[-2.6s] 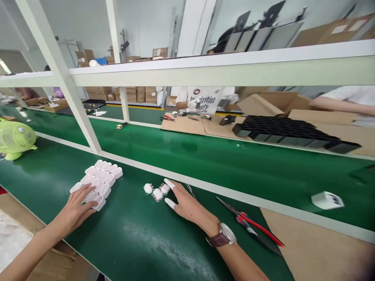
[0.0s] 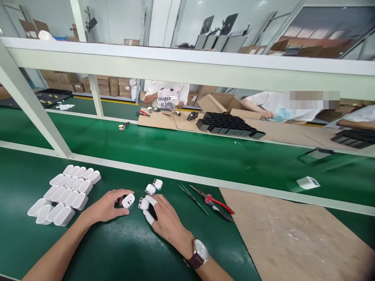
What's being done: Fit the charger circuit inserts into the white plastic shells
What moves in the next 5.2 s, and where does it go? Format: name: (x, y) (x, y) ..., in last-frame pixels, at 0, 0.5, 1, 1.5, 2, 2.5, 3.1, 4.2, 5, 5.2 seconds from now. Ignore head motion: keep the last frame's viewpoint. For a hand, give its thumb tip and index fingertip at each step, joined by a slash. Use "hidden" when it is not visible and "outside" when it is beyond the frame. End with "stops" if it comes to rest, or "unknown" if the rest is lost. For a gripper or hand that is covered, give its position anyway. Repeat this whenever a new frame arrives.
white plastic shell: (128, 201) (135, 207) (134, 210) (135, 209) (136, 211) (140, 210) (142, 210) (137, 212) (141, 209) (142, 207)
white charger circuit insert: (144, 204) (144, 210) (140, 211) (141, 209) (141, 210) (140, 210) (142, 210) (136, 212) (143, 210) (143, 209)
left hand: (127, 211)/(134, 194) (138, 213)/(141, 200) (138, 214)/(142, 201) (137, 214)/(141, 200) (139, 219)/(144, 203) (139, 217)/(141, 207) (138, 217)/(139, 215) (138, 218)/(140, 209) (138, 217)/(142, 216) (137, 216)/(141, 220)
right hand: (148, 208)/(142, 199) (150, 218)/(147, 202) (147, 218)/(145, 202) (148, 218)/(146, 201) (145, 221)/(144, 208) (145, 216)/(139, 208) (147, 216)/(143, 208) (144, 214)/(140, 211) (153, 209)/(147, 201) (159, 201)/(153, 191)

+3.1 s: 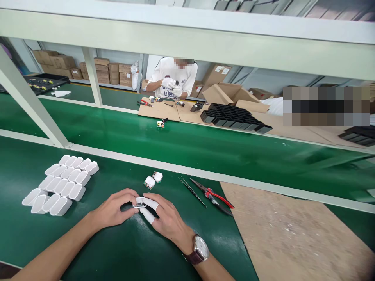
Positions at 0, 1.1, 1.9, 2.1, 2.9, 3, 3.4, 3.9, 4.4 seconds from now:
white plastic shell: (140, 203) (135, 205) (140, 202) (141, 201) (145, 150) (137, 148) (152, 151) stops
white plastic shell: (92, 168) (92, 168) (92, 168) (92, 168) (92, 168) (92, 167) (92, 167) (131, 185) (130, 189)
white charger circuit insert: (149, 182) (149, 182) (149, 182) (149, 182) (146, 189) (146, 189) (146, 189) (146, 193) (146, 193)
left hand: (136, 209)/(137, 207) (136, 210)/(139, 201) (136, 209)/(141, 208) (135, 208)/(139, 211) (132, 149)/(128, 148) (128, 144)/(124, 144) (106, 159)/(95, 159) (139, 192)/(134, 191) (135, 201)/(133, 177)
right hand: (146, 208)/(142, 200) (142, 206)/(138, 203) (152, 201)/(146, 193) (159, 193)/(152, 184) (150, 197)/(147, 185) (149, 198)/(148, 184) (152, 199)/(147, 184) (150, 200)/(149, 186) (153, 197)/(150, 185)

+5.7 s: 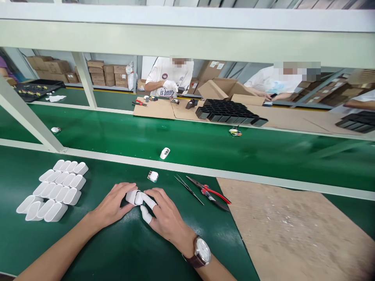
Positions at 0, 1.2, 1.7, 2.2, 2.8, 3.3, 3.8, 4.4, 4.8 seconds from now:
white plastic shell: (132, 197) (137, 203) (137, 202) (136, 204) (134, 206) (133, 205) (132, 207) stops
white charger circuit insert: (139, 198) (139, 203) stops
metal tweezers: (189, 190) (189, 190) (189, 190) (190, 182) (148, 200) (146, 199) (145, 207) stops
left hand: (132, 202)/(136, 186) (133, 209)/(137, 189) (134, 209)/(138, 190) (137, 214)/(143, 203) (137, 209)/(136, 195) (137, 209)/(137, 195) (139, 217)/(143, 190) stops
right hand: (145, 205)/(141, 201) (139, 209)/(132, 201) (141, 210)/(134, 203) (177, 188)/(175, 180) (157, 206)/(151, 207) (153, 202)/(149, 207) (157, 212)/(153, 218) (160, 217)/(154, 221) (158, 212)/(155, 218)

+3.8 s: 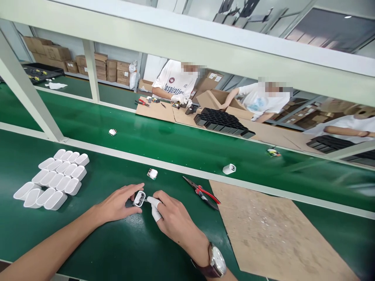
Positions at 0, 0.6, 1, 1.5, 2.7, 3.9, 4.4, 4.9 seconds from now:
white plastic shell: (139, 198) (138, 199) (138, 200) (138, 200) (176, 203) (200, 152) stops
white charger circuit insert: (140, 199) (140, 199) (140, 200) (140, 199) (141, 189) hidden hidden hidden
white charger circuit insert: (152, 173) (152, 173) (152, 173) (152, 173) (148, 174) (143, 179) stops
white charger circuit insert: (112, 131) (112, 131) (112, 131) (112, 131) (112, 131) (112, 131) (194, 146) (150, 171)
metal tweezers: (146, 201) (145, 201) (145, 200) (145, 200) (177, 191) stops
left hand: (138, 210)/(145, 185) (139, 210)/(143, 187) (138, 211)/(144, 186) (138, 209)/(144, 187) (134, 193)/(138, 193) (99, 153)/(87, 155) unknown
right hand: (158, 206)/(154, 211) (159, 211)/(154, 214) (158, 206)/(155, 212) (156, 205)/(153, 210) (154, 181)/(151, 173) (149, 185)/(150, 172) (178, 147)/(181, 143) (146, 174)/(143, 168)

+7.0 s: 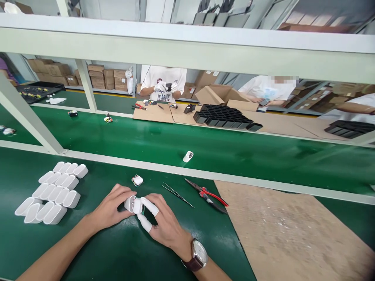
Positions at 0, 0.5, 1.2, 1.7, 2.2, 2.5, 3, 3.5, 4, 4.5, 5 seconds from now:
white plastic shell: (130, 204) (129, 204) (130, 206) (130, 208) (134, 208) (133, 208) (134, 207) (137, 207) (138, 205) (136, 202) (136, 202)
metal tweezers: (178, 195) (178, 195) (178, 195) (178, 195) (178, 195) (178, 195) (178, 195) (178, 195) (151, 192) (141, 206) (141, 206)
left hand: (133, 210)/(138, 195) (133, 210)/(139, 193) (133, 211)/(140, 194) (135, 217)/(140, 198) (133, 214)/(139, 196) (132, 215)/(137, 194) (131, 215)/(137, 195) (132, 215)/(138, 197) (134, 211)/(137, 203) (130, 205)/(137, 197) (130, 206)/(137, 197)
right hand: (144, 213)/(139, 199) (144, 214)/(137, 197) (144, 213)/(138, 195) (141, 215)/(136, 208) (139, 214)/(133, 205) (141, 216)/(132, 210) (140, 215)/(132, 206) (146, 208)/(143, 197) (163, 200)/(157, 199) (156, 215)/(151, 223) (156, 216)/(153, 225)

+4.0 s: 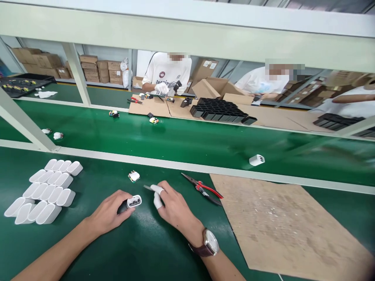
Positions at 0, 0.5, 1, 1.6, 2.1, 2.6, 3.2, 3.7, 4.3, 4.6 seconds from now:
white plastic shell: (134, 201) (132, 199) (133, 199) (135, 200) (138, 199) (141, 198) (150, 146) (167, 151) stops
white charger circuit insert: (58, 136) (58, 136) (58, 136) (58, 136) (58, 136) (58, 136) (58, 136) (120, 142) (135, 182) (133, 183)
white charger circuit insert: (46, 131) (46, 131) (46, 131) (46, 131) (46, 131) (46, 131) (46, 131) (112, 141) (122, 182) (122, 182)
metal tweezers: (148, 187) (138, 202) (138, 202) (142, 199) (154, 181) (167, 186) stops
left hand: (131, 207)/(134, 198) (127, 202)/(134, 193) (127, 202)/(134, 193) (128, 202)/(136, 196) (129, 205)/(135, 201) (127, 189)/(127, 190) (133, 147)/(133, 140) (120, 143)/(116, 141) (105, 177)/(105, 166) (79, 169)/(76, 171)
right hand: (160, 195)/(154, 194) (153, 210)/(149, 218) (154, 210)/(150, 220) (154, 206)/(151, 213) (163, 187)/(158, 185) (149, 196)/(143, 191) (149, 199)/(143, 200) (147, 200)/(145, 201) (148, 196)/(141, 192) (136, 187)/(134, 181)

